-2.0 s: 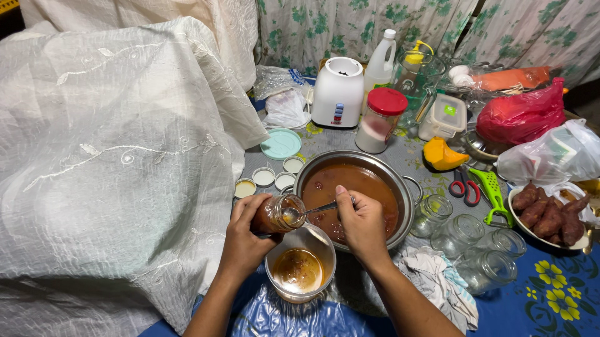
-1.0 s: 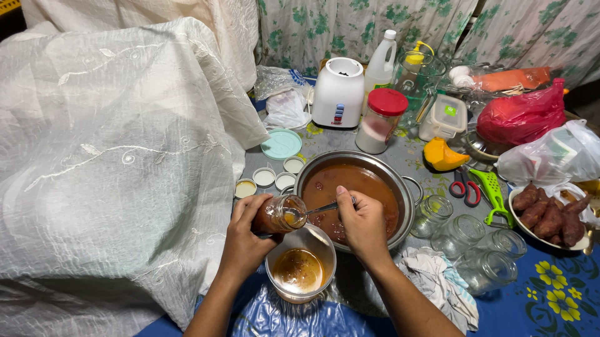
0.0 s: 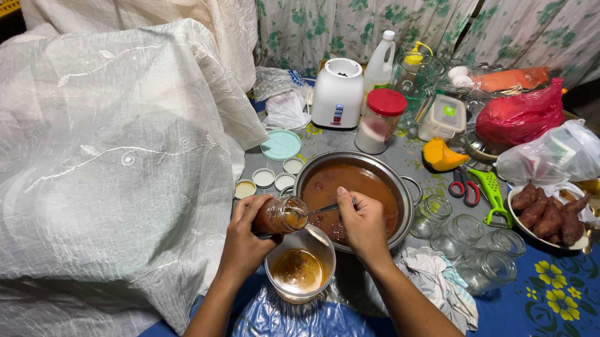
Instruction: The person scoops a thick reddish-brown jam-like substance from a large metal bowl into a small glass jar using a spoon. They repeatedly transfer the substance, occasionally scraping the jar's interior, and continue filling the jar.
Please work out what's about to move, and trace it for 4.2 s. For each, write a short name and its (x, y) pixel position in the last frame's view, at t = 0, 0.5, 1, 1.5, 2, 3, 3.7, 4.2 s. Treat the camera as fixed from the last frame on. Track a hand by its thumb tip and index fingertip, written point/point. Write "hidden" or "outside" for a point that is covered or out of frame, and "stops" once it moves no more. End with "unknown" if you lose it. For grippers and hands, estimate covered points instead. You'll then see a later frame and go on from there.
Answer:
metal spoon: (321, 210) (321, 211) (321, 208) (330, 206) (334, 226) (330, 244) (342, 221) (320, 213)
right hand: (341, 191)/(344, 218) (342, 191)/(344, 218) (345, 188)/(347, 216) (358, 186)/(360, 213) (362, 207)/(365, 234) (351, 253)/(352, 256) (386, 217)/(372, 232) (340, 198)/(342, 224)

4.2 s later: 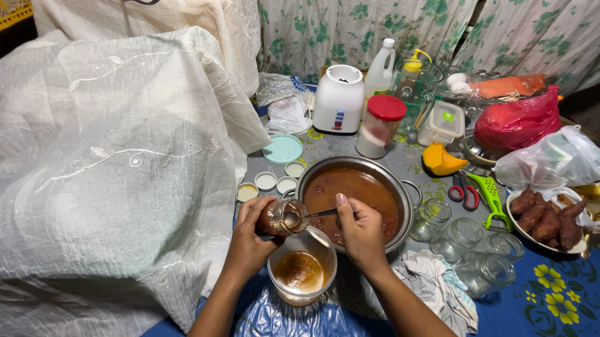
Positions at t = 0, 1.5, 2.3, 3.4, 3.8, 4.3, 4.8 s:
metal spoon: (321, 213) (322, 210) (322, 210) (322, 210) (325, 208) (333, 207) (332, 232)
right hand: (341, 199)/(343, 225) (342, 194)/(344, 219) (341, 193)/(344, 218) (342, 193)/(345, 218) (348, 189)/(349, 215) (361, 188)/(361, 214) (359, 218)/(362, 243)

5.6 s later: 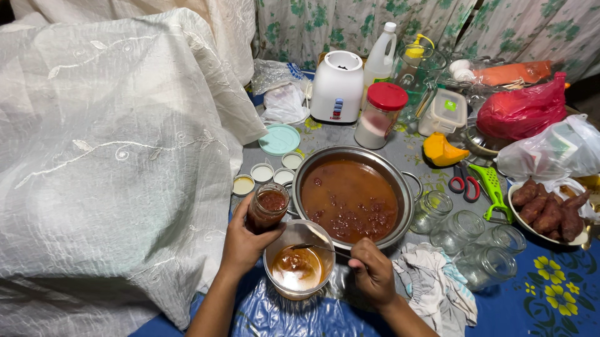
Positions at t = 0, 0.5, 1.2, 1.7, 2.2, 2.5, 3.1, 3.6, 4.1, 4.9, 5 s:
small glass jar of reddish-brown jam: (267, 208) (268, 212) (266, 205) (266, 208) (276, 209) stops
metal spoon: (327, 249) (328, 246) (329, 240) (328, 243) (331, 207) (319, 204) stops
right hand: (349, 261)/(352, 259) (350, 257)/(351, 256) (358, 247)/(355, 251) (357, 242)/(352, 255) (372, 194)/(363, 216) (343, 188)/(343, 213) stops

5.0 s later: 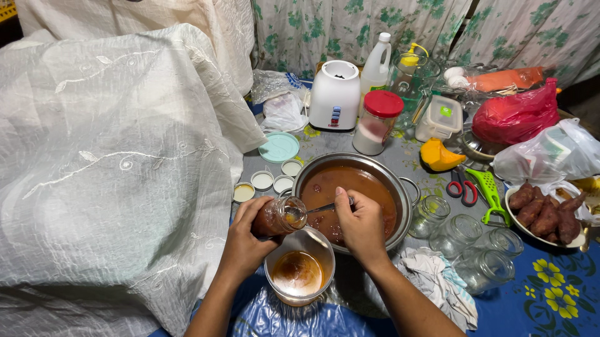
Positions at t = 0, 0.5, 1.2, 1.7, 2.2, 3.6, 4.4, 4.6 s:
metal spoon: (320, 209) (320, 209) (320, 209) (320, 209) (320, 210) (320, 209) (331, 210) (331, 224)
right hand: (339, 191)/(341, 216) (340, 190)/(342, 215) (340, 190)/(342, 215) (340, 190)/(342, 215) (340, 190)/(341, 215) (341, 187)/(344, 213) (362, 189)/(359, 212) (362, 204)/(362, 228)

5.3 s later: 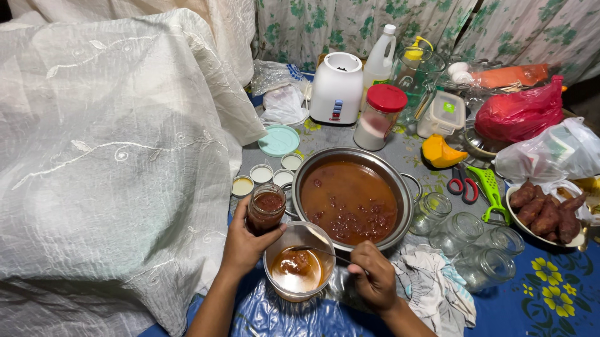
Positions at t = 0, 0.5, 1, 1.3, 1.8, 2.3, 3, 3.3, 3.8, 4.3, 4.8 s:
small glass jar of reddish-brown jam: (265, 209) (264, 212) (261, 212) (233, 204) (197, 205) (192, 208) (207, 206) (243, 204) (301, 197) (323, 184) (318, 174)
metal spoon: (327, 253) (328, 245) (321, 249) (312, 245) (275, 217) (269, 199) (297, 198) (354, 191) (377, 197) (372, 206) (377, 205)
clear plastic tub with orange liquid: (299, 261) (299, 261) (299, 261) (295, 259) (259, 231) (251, 225) (253, 218) stops
left hand: (284, 228)/(265, 194) (286, 229)/(260, 195) (285, 226)/(257, 198) (260, 217)/(234, 195) (227, 218)/(203, 200) (223, 221)/(199, 200) (240, 222)/(215, 197) (273, 224)/(250, 193) (326, 221)/(302, 186) (346, 200)/(322, 178) (340, 187)/(314, 169)
right hand: (347, 266)/(352, 263) (354, 260)/(353, 258) (343, 254)/(341, 259) (327, 246)/(332, 252) (287, 215)/(292, 221) (288, 205)/(288, 207) (327, 194)/(319, 212) (380, 182)/(375, 201) (390, 191)/(395, 198) (385, 203)/(388, 209) (389, 203)/(394, 210)

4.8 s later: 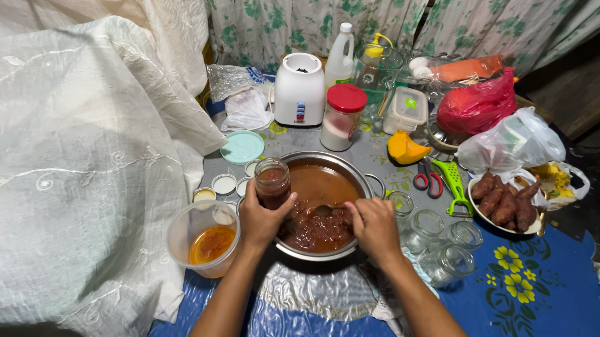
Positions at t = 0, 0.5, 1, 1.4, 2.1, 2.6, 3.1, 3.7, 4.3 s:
small glass jar of reddish-brown jam: (272, 183) (269, 174) (269, 178) (276, 182) (284, 182) (283, 182) (285, 183) (291, 186) (292, 186)
metal spoon: (337, 209) (343, 197) (328, 215) (345, 203) (338, 210) (342, 205) (352, 194) (354, 174) (330, 172)
left hand: (295, 195)/(268, 178) (290, 185)/(265, 169) (289, 189)/(259, 175) (292, 193)/(263, 172) (295, 205)/(269, 170) stops
right hand: (348, 206)/(354, 213) (354, 194)/(360, 201) (339, 214)/(344, 217) (357, 198)/(363, 208) (355, 194)/(359, 217) (366, 192)/(368, 216) (380, 185)/(376, 207) (385, 164)/(381, 186) (355, 157)/(356, 183)

